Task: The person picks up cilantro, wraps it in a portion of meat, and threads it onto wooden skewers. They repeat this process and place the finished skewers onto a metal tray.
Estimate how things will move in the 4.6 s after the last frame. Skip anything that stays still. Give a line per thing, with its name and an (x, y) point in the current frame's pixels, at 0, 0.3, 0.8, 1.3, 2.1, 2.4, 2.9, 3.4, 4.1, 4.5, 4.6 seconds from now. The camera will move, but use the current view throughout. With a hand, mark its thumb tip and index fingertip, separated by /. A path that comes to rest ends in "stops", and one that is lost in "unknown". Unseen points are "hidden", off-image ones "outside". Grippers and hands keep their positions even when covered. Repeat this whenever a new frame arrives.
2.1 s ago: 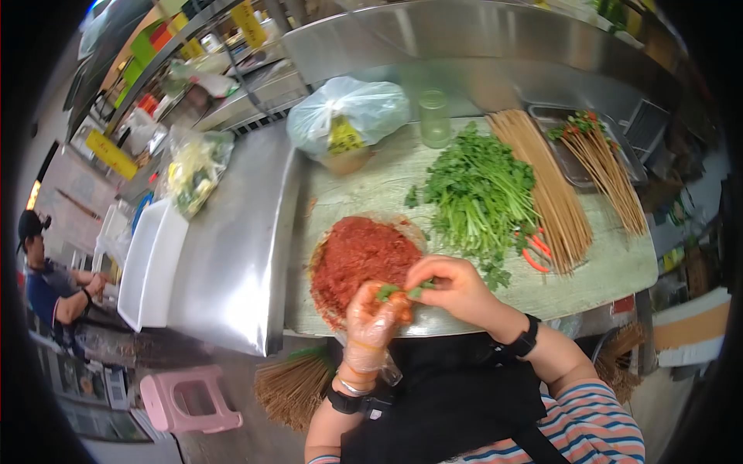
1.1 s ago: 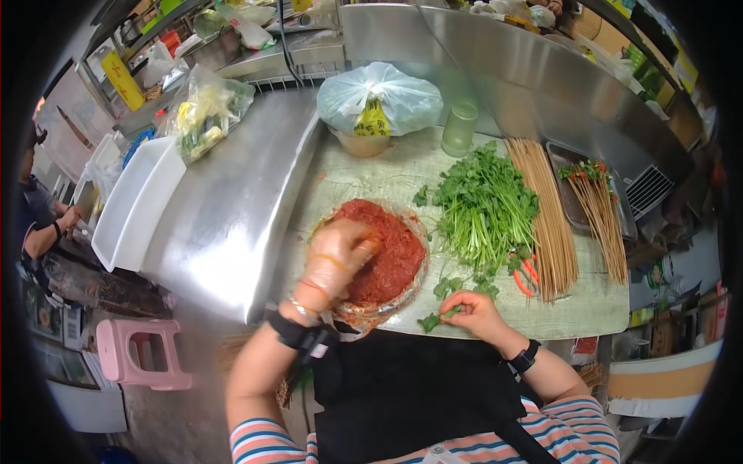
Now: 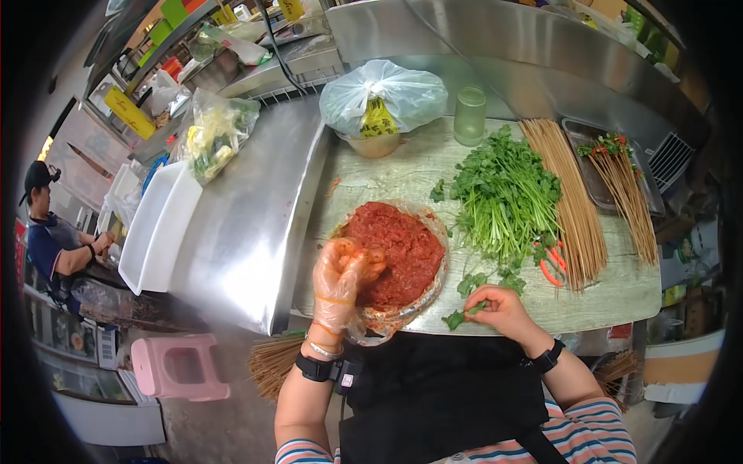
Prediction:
cilantro sprig: (463, 314) (464, 317) (413, 296) (400, 271) (397, 259) (397, 258) (383, 248) (390, 262) (394, 271) (397, 266) (398, 264)
small portion of red meat: (361, 259) (360, 253) (366, 270) (375, 278) (379, 270) (379, 270) (368, 263) (360, 282) (370, 285) (376, 281) (377, 279)
pair of wooden skewers: hidden hidden hidden hidden hidden (587, 187) (555, 195) (481, 288) (515, 239) (521, 233) (525, 232)
left hand: (362, 256)/(358, 248) (366, 259)/(363, 245) (370, 267)/(377, 262) (388, 280)/(384, 270) (380, 270)/(371, 263) (381, 271)/(372, 264) (372, 263)/(363, 258) (376, 279)/(367, 271) (385, 284)/(373, 274) (385, 283)/(382, 263) (383, 282)/(382, 261)
right hand: (471, 315)/(469, 308) (473, 317)/(469, 310) (431, 292)/(424, 285) (408, 275)/(406, 263) (574, 200)/(580, 205) (578, 196)/(583, 199) (559, 188)/(553, 195) (439, 298)/(428, 301) (497, 224)/(479, 244) stops

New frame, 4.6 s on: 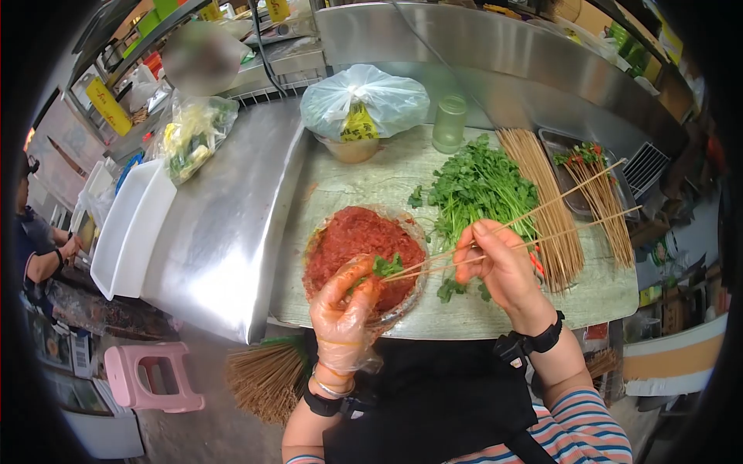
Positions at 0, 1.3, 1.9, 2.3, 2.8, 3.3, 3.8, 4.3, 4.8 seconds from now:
cilantro sprig: (383, 268) (354, 259) (352, 255) (337, 240) (573, 156) hidden hidden hidden hidden
small portion of red meat: (362, 283) (356, 278) (351, 271) (336, 256) (579, 159) hidden hidden hidden hidden
pair of wooden skewers: (511, 234) (496, 298) (476, 368) (464, 301) (604, 209) hidden hidden hidden hidden
cilantro sprig: hidden hidden hidden hidden hidden hidden hidden (525, 178) (521, 161)
left hand: (368, 286)/(367, 265) (350, 275)/(352, 256) (347, 273)/(345, 257) (325, 258)/(322, 237) (342, 254)/(324, 228) (347, 255)/(333, 232) (347, 258)/(335, 235) stops
right hand: (483, 223)/(465, 243) (459, 286)/(438, 292) (394, 315)/(391, 305) (436, 289)/(426, 280) (627, 195)/(621, 188) (552, 190)/(549, 188) (509, 186)/(510, 188) (518, 180)/(518, 183) (513, 188)/(512, 194)

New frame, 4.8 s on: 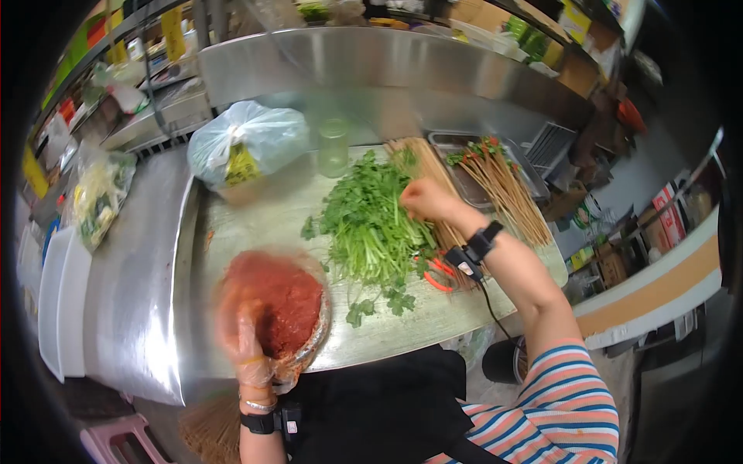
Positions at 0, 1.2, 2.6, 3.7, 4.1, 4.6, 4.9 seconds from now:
cilantro sprig: (407, 172) (402, 210) (306, 312) (329, 337) (337, 338) (355, 336) (361, 336)
left hand: (243, 308)/(231, 289) (242, 308)/(235, 290) (301, 320)/(303, 301) (320, 348)/(318, 335) (328, 354)/(328, 341) (243, 328)/(239, 322) (228, 320)/(231, 319)
right hand: (403, 200)/(403, 206) (395, 207)/(393, 209) (324, 320)/(326, 311) (348, 331)/(337, 321) (343, 348)/(338, 339) (361, 338)/(360, 330) (368, 337)/(368, 329)

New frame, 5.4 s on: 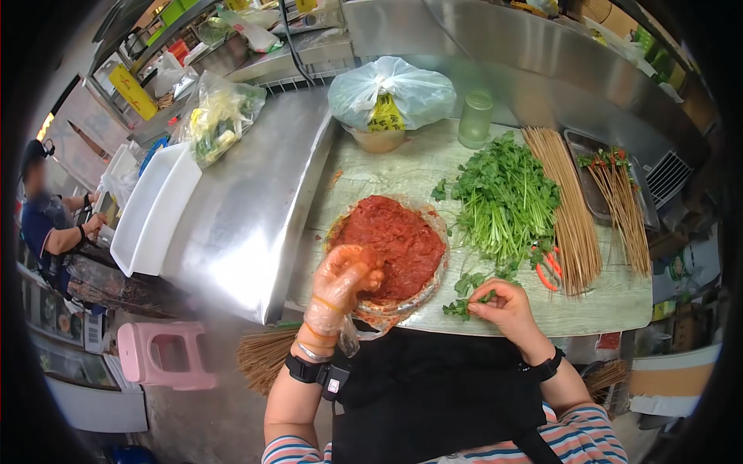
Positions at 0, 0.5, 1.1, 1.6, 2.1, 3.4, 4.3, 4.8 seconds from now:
cilantro sprig: (466, 305) (461, 301) (441, 293) (433, 307) (423, 301) (409, 259) (396, 264) (420, 280)
small portion of red meat: (366, 262) (369, 250) (388, 268) (397, 278) (401, 276) (400, 269) (386, 276) (403, 287)
pair of wooden skewers: hidden hidden hidden hidden hidden (584, 192) (510, 271) (521, 235)
left hand: (363, 262)/(365, 254) (375, 261)/(381, 253) (385, 262)/(394, 258) (390, 266)/(398, 264) (391, 270)/(409, 271) (405, 267)/(408, 253) (391, 279)/(396, 258) (406, 290)/(408, 267)
right hand: (472, 308)/(473, 301) (467, 306)/(467, 295) (445, 300)/(442, 289) (444, 316)/(437, 306) (440, 304)/(435, 295) (575, 206)/(579, 208) (457, 284)/(443, 293) (495, 232)/(479, 245)

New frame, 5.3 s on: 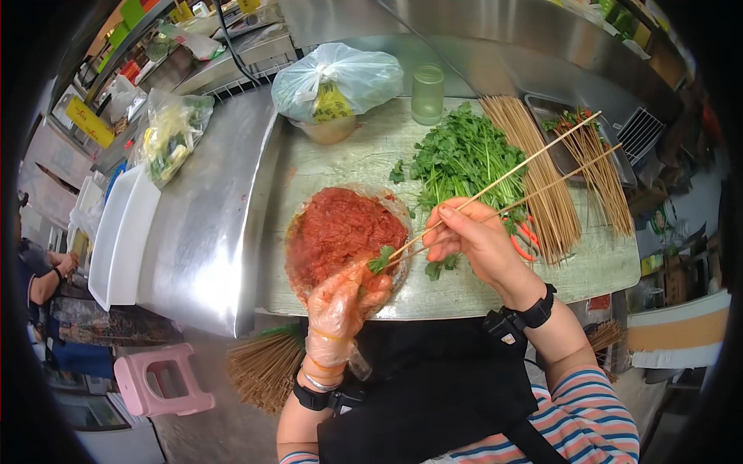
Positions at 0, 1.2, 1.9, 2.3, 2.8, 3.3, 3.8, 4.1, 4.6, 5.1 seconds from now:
cilantro sprig: (381, 261) (342, 249) (342, 244) (511, 95) (569, 116) hidden hidden hidden hidden hidden
small portion of red meat: (370, 276) (341, 265) (340, 259) (518, 96) (577, 116) hidden hidden hidden hidden hidden
pair of wooden skewers: (497, 197) (484, 346) (459, 334) (560, 174) (596, 170) hidden hidden hidden hidden hidden
cilantro sprig: hidden hidden hidden hidden hidden (512, 139) (503, 133) (485, 171) (504, 164) (478, 199)
left hand: (356, 280)/(366, 260) (323, 266)/(327, 248) (325, 254)/(324, 234) (316, 248)/(306, 224) (324, 251)/(318, 231) (324, 255)/(321, 237) stops
right hand: (447, 206)/(433, 222) (395, 306)/(384, 297) (372, 289)/(367, 273) (591, 178)/(578, 166) (523, 146)/(521, 147) (510, 136)/(508, 127) (508, 157)/(502, 159) (480, 180)/(491, 186) (498, 164)/(498, 164) (483, 193)/(466, 196)

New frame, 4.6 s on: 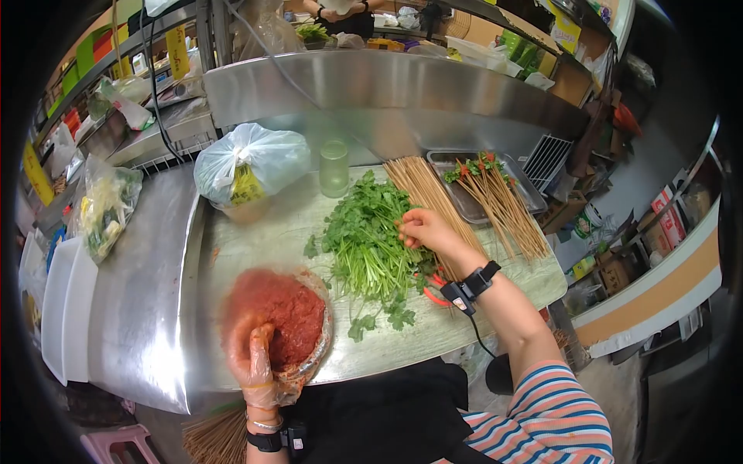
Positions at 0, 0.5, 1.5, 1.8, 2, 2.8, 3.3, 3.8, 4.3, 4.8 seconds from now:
cilantro sprig: (406, 226) (381, 265) (313, 343) (312, 344) (310, 340) (351, 348) (348, 349) (349, 346) (347, 349) (290, 342)
small portion of red meat: hidden hidden hidden hidden hidden hidden (277, 305) (257, 321) (252, 310) (274, 343)
left hand: (256, 333)/(252, 317) (260, 334)/(253, 317) (298, 349)/(299, 339) (294, 352)/(295, 342) (293, 349)/(292, 342) (256, 430)/(265, 419) (289, 309)/(279, 303) (251, 322)/(258, 311) (253, 317)/(258, 310) (278, 332)/(289, 331)
right hand: (400, 227)/(401, 227) (385, 259)/(370, 264) (318, 351)/(309, 340) (325, 347)/(315, 335) (319, 349)/(311, 335) (361, 350)/(360, 345) (358, 351)/(356, 345) (359, 347)/(358, 342) (358, 347)/(357, 341) (306, 339)/(304, 334)

